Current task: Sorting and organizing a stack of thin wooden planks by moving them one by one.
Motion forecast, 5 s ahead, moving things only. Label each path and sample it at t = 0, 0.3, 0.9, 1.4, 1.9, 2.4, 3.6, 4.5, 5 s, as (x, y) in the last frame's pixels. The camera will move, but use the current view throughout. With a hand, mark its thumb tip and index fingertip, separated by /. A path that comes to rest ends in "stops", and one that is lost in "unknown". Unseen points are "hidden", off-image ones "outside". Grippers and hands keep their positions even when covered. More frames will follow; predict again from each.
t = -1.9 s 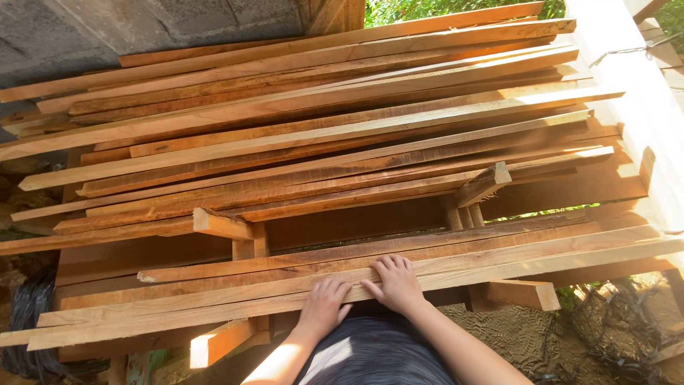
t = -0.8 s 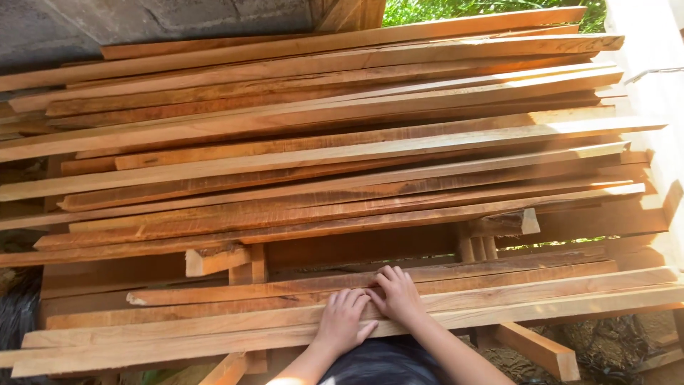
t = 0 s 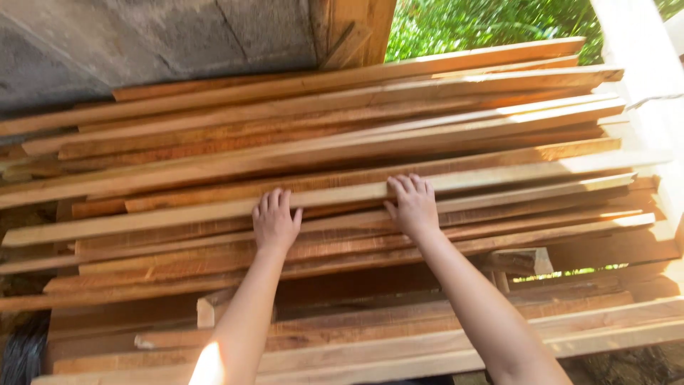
pale wooden plank: (342, 195) (342, 206) (365, 304) (367, 319) (367, 318) (367, 320) (362, 322) stops
left hand: (300, 210)/(288, 192) (295, 227)/(289, 210) (330, 328)/(300, 321) (341, 338)/(326, 324) (341, 337)/(324, 318) (340, 340)/(332, 319) (339, 342)/(332, 316) (339, 340)/(333, 317) (339, 338)/(336, 310)
right hand: (387, 204)/(389, 179) (398, 212)/(394, 192) (411, 326)/(426, 298) (398, 332)/(411, 312) (397, 329)/(406, 310) (394, 325)/(405, 312) (375, 329)/(380, 312) (375, 330)/(380, 314) (368, 328)/(378, 312)

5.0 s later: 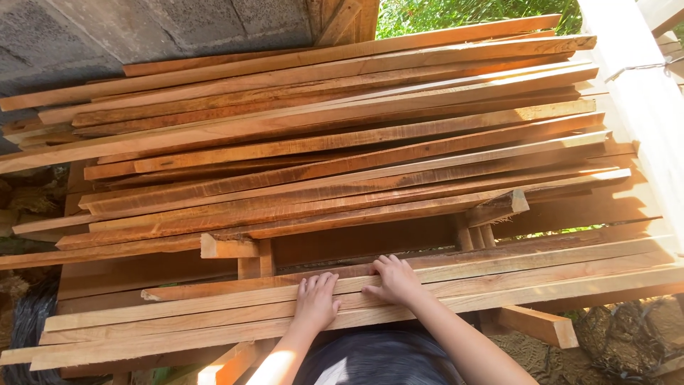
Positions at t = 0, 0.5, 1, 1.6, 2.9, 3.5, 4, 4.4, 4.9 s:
pale wooden plank: (308, 118) (308, 118) (308, 118) (308, 118) (308, 118) (327, 139) (337, 165) (351, 208) (358, 276)
left hand: (337, 301)/(334, 275) (340, 310)/(337, 273) (341, 311)/(340, 273) (342, 306)/(345, 279) (295, 143)/(281, 122) (282, 161)/(265, 146) (299, 188)/(296, 171) (327, 233)/(320, 216) (337, 292)/(336, 275)
right hand: (365, 289)/(374, 275) (370, 293)/(377, 279) (375, 290)/(373, 279) (368, 280)/(383, 263) (368, 138)/(385, 110) (374, 146)/(387, 133) (370, 183)/(375, 153) (377, 227)/(387, 210) (377, 286)/(383, 267)

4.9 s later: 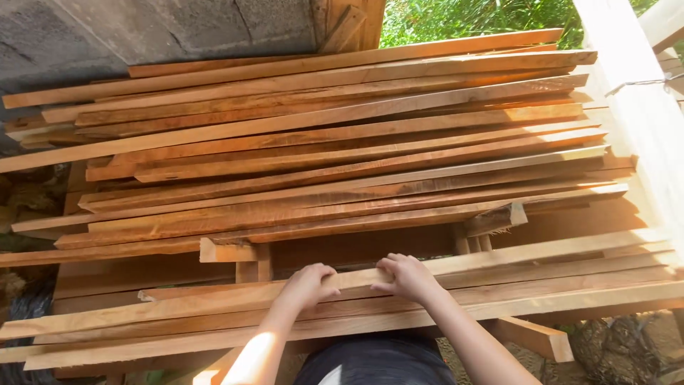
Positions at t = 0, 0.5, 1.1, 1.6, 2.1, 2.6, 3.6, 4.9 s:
right hand: (374, 290)/(381, 270) (371, 283)/(380, 266) (373, 280)/(379, 271) (376, 287)/(387, 284) (378, 289)/(387, 285) (377, 286)/(378, 271) (383, 284)/(388, 276) (390, 291)/(391, 274)

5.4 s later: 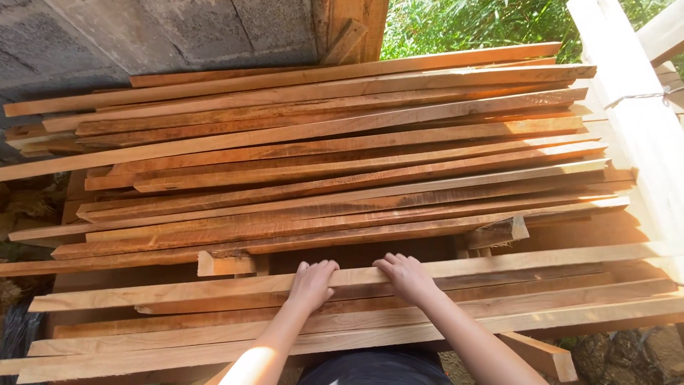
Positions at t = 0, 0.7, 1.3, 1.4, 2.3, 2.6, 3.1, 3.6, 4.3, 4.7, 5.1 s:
pale wooden plank: (358, 290) (359, 305) (362, 302) (360, 301) (359, 307) (357, 302) stops
left hand: (330, 291)/(335, 272) (340, 325)/(331, 289) (345, 327)/(332, 283) (344, 326)/(334, 286) (340, 327)/(335, 293) (339, 328)/(334, 295) (339, 329)/(335, 296) (340, 325)/(335, 297) (339, 316)/(336, 293) (338, 313)/(336, 299) (339, 310)/(335, 293)
right hand: (384, 289)/(381, 268) (378, 310)/(379, 291) (383, 289)/(386, 275) (378, 302)/(381, 287) (381, 312)/(383, 298) (376, 307)/(380, 291) (368, 306)/(377, 292) (374, 306)/(387, 288) (375, 296)/(384, 290) (385, 310)/(388, 291) (384, 307)/(389, 287)

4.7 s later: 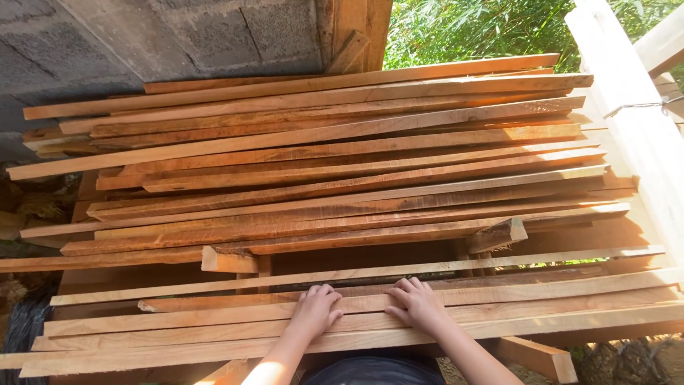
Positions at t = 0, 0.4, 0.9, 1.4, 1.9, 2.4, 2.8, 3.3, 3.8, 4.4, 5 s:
left hand: (340, 311)/(338, 297) (341, 309)/(337, 291) (354, 317)/(341, 284) (355, 319)/(348, 294) (354, 321)/(336, 273) (347, 305)/(334, 279) (347, 309)/(336, 279) (344, 306)/(335, 278) (345, 308)/(338, 276) (344, 306)/(335, 277) (348, 314)/(333, 279)
right hand: (387, 309)/(389, 290) (386, 306)/(391, 286) (388, 302)/(392, 287) (366, 269)/(371, 268) (368, 285)/(370, 275) (371, 283)/(374, 276) (371, 287)/(376, 275) (367, 286)/(371, 278) (370, 286)/(373, 273) (367, 286)/(367, 276) (357, 303)/(367, 274)

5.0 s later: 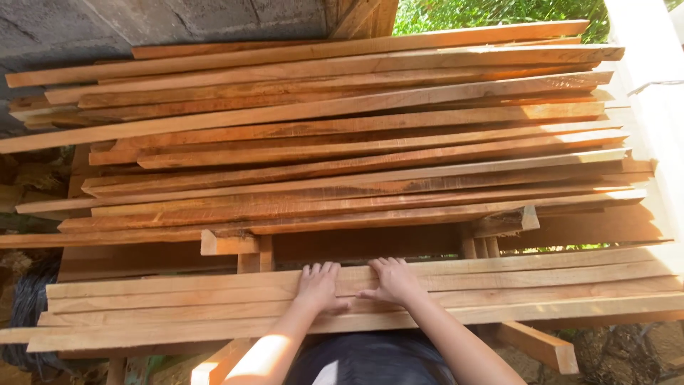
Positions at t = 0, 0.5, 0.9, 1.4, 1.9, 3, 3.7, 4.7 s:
right hand: (360, 295)/(371, 265) (375, 295)/(386, 264) (373, 298)/(386, 265) (375, 290)/(385, 263) (373, 292)/(384, 264) (376, 294)/(392, 258) (383, 286)/(394, 265) (375, 290)/(394, 273)

